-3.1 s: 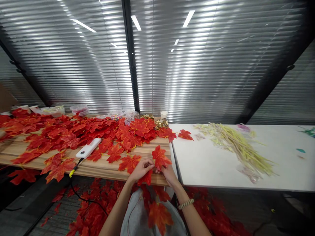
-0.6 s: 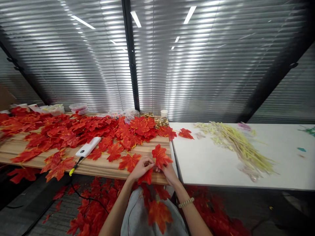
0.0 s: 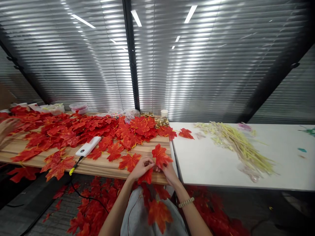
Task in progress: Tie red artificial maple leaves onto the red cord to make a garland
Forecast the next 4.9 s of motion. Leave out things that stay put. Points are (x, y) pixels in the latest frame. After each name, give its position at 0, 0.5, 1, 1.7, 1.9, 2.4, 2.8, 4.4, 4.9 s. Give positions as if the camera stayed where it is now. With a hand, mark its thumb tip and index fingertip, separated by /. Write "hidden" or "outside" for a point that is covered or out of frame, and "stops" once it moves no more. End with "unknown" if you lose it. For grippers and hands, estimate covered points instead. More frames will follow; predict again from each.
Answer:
right hand: (157, 163)/(158, 166) (157, 163)/(157, 165) (157, 162)/(157, 165) (157, 163)/(157, 164) (156, 162)/(157, 165) (156, 163)/(157, 165) (156, 163)/(157, 166) (156, 170)/(154, 171) (154, 173)/(152, 171)

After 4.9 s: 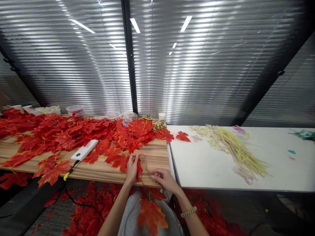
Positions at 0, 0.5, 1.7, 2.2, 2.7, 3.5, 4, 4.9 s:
red cord garland with maple leaves: (147, 189) (146, 189) (145, 190) (147, 190) (144, 191) (145, 192) (142, 193) (145, 203)
red artificial maple leaf: hidden hidden hidden (142, 146) (140, 144) (145, 146) (146, 147) (159, 156)
right hand: (152, 176)/(150, 175) (153, 172)/(151, 173) (154, 173)/(152, 174) (158, 169)/(154, 168) (159, 168)/(155, 168) (156, 203)/(154, 198) (144, 197)/(141, 192) (147, 200)/(146, 203)

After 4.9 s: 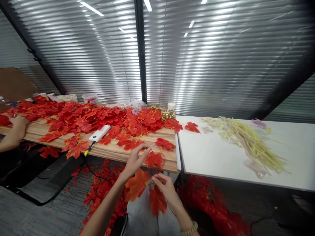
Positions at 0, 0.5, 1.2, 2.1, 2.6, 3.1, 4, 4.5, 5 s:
red cord garland with maple leaves: (151, 181) (147, 183) (154, 174) (156, 180) (170, 184) (165, 182) (154, 187) (142, 157) (143, 160)
red artificial maple leaf: (165, 144) (177, 178) (173, 157) (172, 132) (204, 171) (189, 164) (166, 164) (148, 126) (156, 139)
left hand: (149, 153)/(151, 154) (139, 186)/(142, 178) (155, 174)/(159, 172) (109, 191)/(111, 184) unknown
right hand: (152, 179)/(151, 182) (146, 176)/(146, 180) (159, 168)/(158, 169) (161, 148)/(158, 148) (173, 173)/(169, 171) (161, 172)/(157, 176) (154, 209)/(149, 213) (193, 181)/(184, 183) (182, 180)/(176, 181)

